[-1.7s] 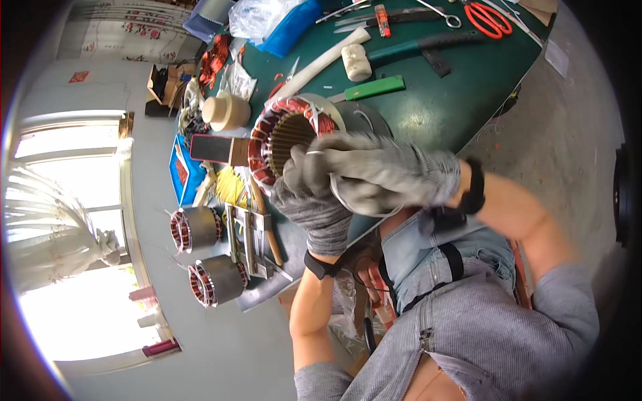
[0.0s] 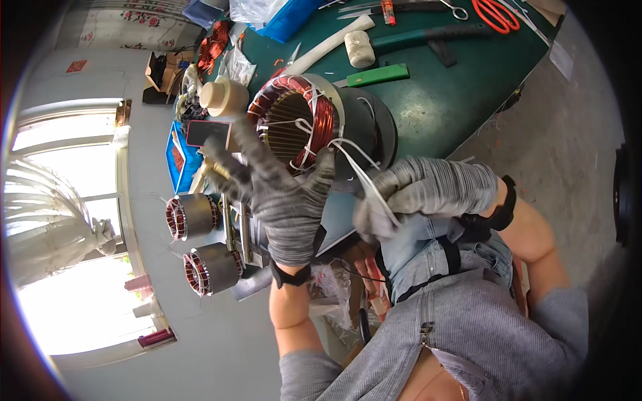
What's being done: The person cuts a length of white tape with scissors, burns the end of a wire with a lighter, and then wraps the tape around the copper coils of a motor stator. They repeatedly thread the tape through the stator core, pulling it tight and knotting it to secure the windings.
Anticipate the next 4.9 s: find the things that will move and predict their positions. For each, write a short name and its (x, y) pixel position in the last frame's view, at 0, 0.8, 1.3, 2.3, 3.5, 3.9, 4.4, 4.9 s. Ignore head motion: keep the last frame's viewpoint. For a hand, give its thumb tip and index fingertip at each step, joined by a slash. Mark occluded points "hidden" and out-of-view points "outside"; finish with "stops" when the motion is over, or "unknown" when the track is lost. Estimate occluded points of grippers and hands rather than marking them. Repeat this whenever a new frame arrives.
motor stator with copper windings: (303, 122) (318, 107) (300, 108) (315, 109) (308, 108) (315, 110) (318, 106) (326, 110)
length of white binding tape: (363, 178) (353, 147) (370, 194) (363, 136) (331, 99) (409, 144) (361, 141) (369, 155)
left hand: (325, 149)/(266, 110) (334, 151)/(326, 119) (347, 152)/(317, 129) (337, 145)/(327, 129) (340, 145)/(291, 93) (337, 149)/(327, 137) (336, 149)/(328, 115) (349, 148)/(336, 137)
right hand: (361, 158)/(337, 137) (374, 147)/(367, 129) (317, 113)/(301, 125) (388, 136)/(364, 115) (331, 100)/(328, 84) (478, 135)/(468, 137) (382, 172)/(376, 158) (384, 128)/(375, 143)

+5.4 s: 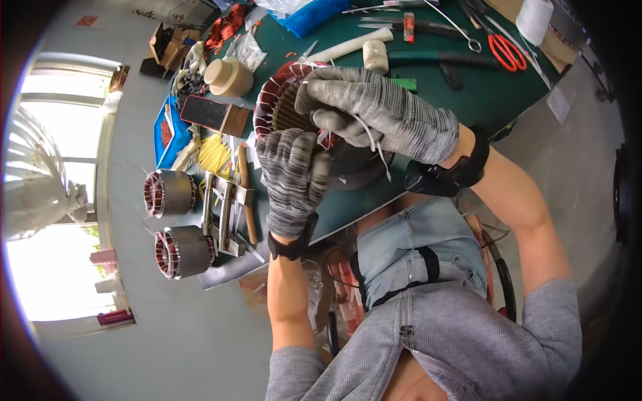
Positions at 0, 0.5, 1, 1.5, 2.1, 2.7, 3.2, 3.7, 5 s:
motor stator with copper windings: (299, 110) (311, 115) (309, 115) (310, 116) (305, 116) (311, 114) (307, 113) (308, 110) hidden
length of white binding tape: (371, 138) (383, 172) (367, 146) (362, 145) (361, 149) (372, 162) (361, 171) (315, 171) (321, 157)
left hand: (325, 154)/(314, 139) (330, 156)/(320, 143) (331, 156)/(320, 144) (332, 154)/(319, 144) (331, 154)/(317, 147) (328, 156)/(319, 145) (327, 155)/(319, 142) (333, 164)/(310, 136) (340, 160)/(321, 145)
right hand: (319, 128)/(311, 119) (418, 115)/(395, 96) (377, 96)/(323, 87) (361, 91)/(318, 87) (347, 108)/(305, 97) (386, 106)/(375, 97) (362, 128)/(350, 108) (329, 167)/(323, 149) (338, 155)/(332, 143)

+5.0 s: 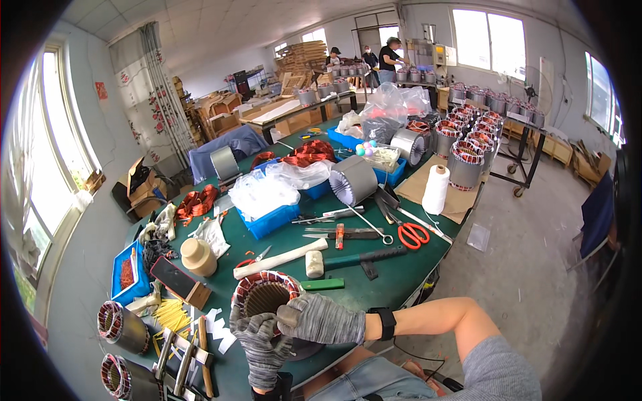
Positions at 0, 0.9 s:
length of white binding tape: (278, 332) (292, 322)
left hand: (291, 335)/(278, 323) (279, 327)/(267, 311)
right hand: (290, 330)/(286, 323) (280, 360)/(269, 355)

